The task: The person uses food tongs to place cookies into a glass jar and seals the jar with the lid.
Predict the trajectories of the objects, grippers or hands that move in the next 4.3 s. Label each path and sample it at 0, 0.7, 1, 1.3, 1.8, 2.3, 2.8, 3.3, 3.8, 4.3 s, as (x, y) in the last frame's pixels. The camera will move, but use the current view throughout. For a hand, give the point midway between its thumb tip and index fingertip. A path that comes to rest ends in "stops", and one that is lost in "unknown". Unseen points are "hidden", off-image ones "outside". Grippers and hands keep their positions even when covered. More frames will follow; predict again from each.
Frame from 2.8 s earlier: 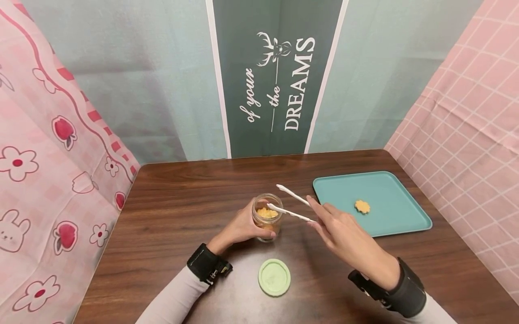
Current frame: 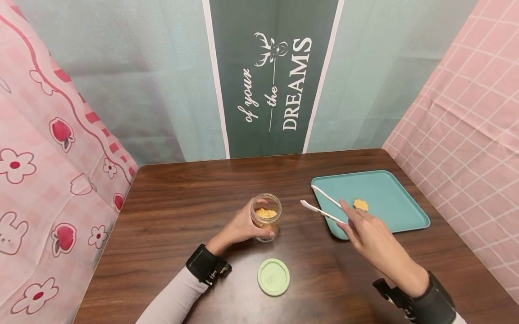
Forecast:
white-tipped metal food tongs: (337, 214) (344, 215) (347, 216) (350, 216) (355, 215) (362, 216) (369, 217) (376, 217) (381, 219) (383, 221)
right hand: (346, 216) (353, 216) (357, 216) (361, 216) (366, 216) (372, 217) (379, 218) (387, 219) (392, 222) (394, 223)

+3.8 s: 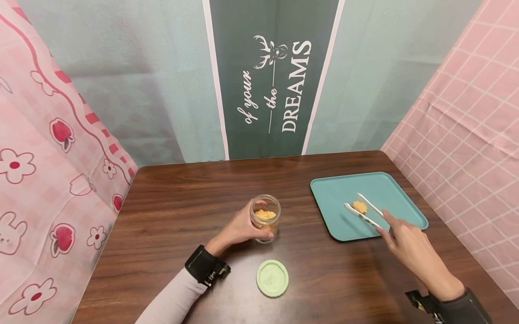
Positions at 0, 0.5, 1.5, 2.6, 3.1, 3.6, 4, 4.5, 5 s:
flower-shaped yellow cookie: (359, 207) (359, 207) (359, 207) (359, 208) (359, 205) (359, 203) (359, 201) (357, 200) (351, 198)

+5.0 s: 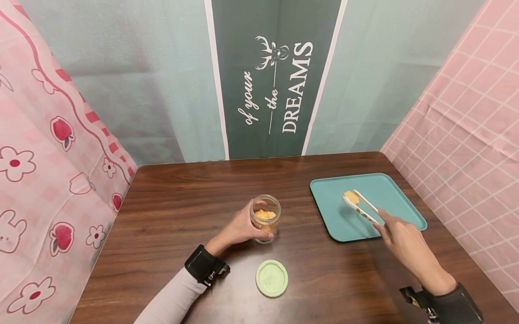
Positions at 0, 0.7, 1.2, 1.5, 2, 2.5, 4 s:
white-tipped metal food tongs: (375, 217) (368, 215) (360, 214) (354, 214) (344, 213) (334, 211) (300, 216)
flower-shaped yellow cookie: (352, 197) (343, 195) (335, 194) (328, 195) (318, 195) (307, 195) (273, 204)
right hand: (385, 220) (377, 218) (370, 216) (364, 217) (354, 215) (340, 213) (309, 218)

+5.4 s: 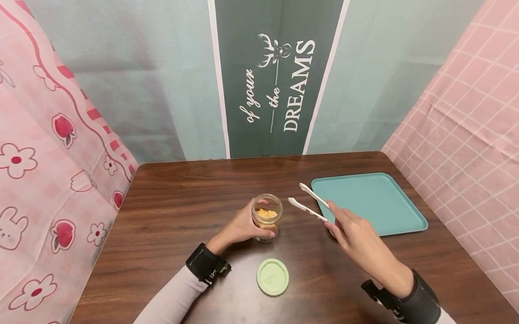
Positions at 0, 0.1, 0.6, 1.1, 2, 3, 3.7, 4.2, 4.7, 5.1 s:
white-tipped metal food tongs: (324, 213) (326, 212) (338, 217) (351, 222) (368, 234) (368, 243) stops
right hand: (332, 216) (334, 216) (345, 218) (358, 224) (374, 236) (375, 242) (377, 243) (378, 246) (378, 247) (365, 233)

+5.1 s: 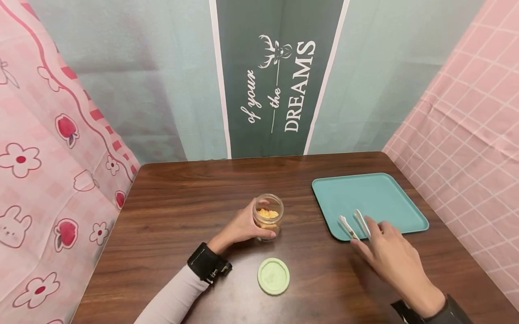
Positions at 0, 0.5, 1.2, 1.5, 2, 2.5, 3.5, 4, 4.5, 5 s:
round light green jar lid: (273, 276) (273, 276) (273, 276) (273, 276) (273, 277) (274, 271) (274, 208) (268, 206) stops
right hand: (366, 233) (319, 235) (277, 284) (274, 290) (274, 294) (275, 283) (274, 217) (266, 214) stops

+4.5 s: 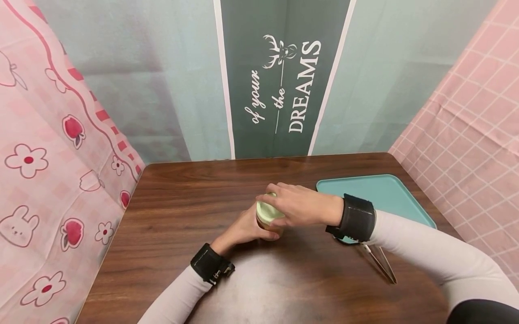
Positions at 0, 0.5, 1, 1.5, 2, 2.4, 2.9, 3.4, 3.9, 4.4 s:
right hand: (269, 215) (272, 214) (268, 217) (274, 218) (273, 215) (271, 214) (272, 225) stops

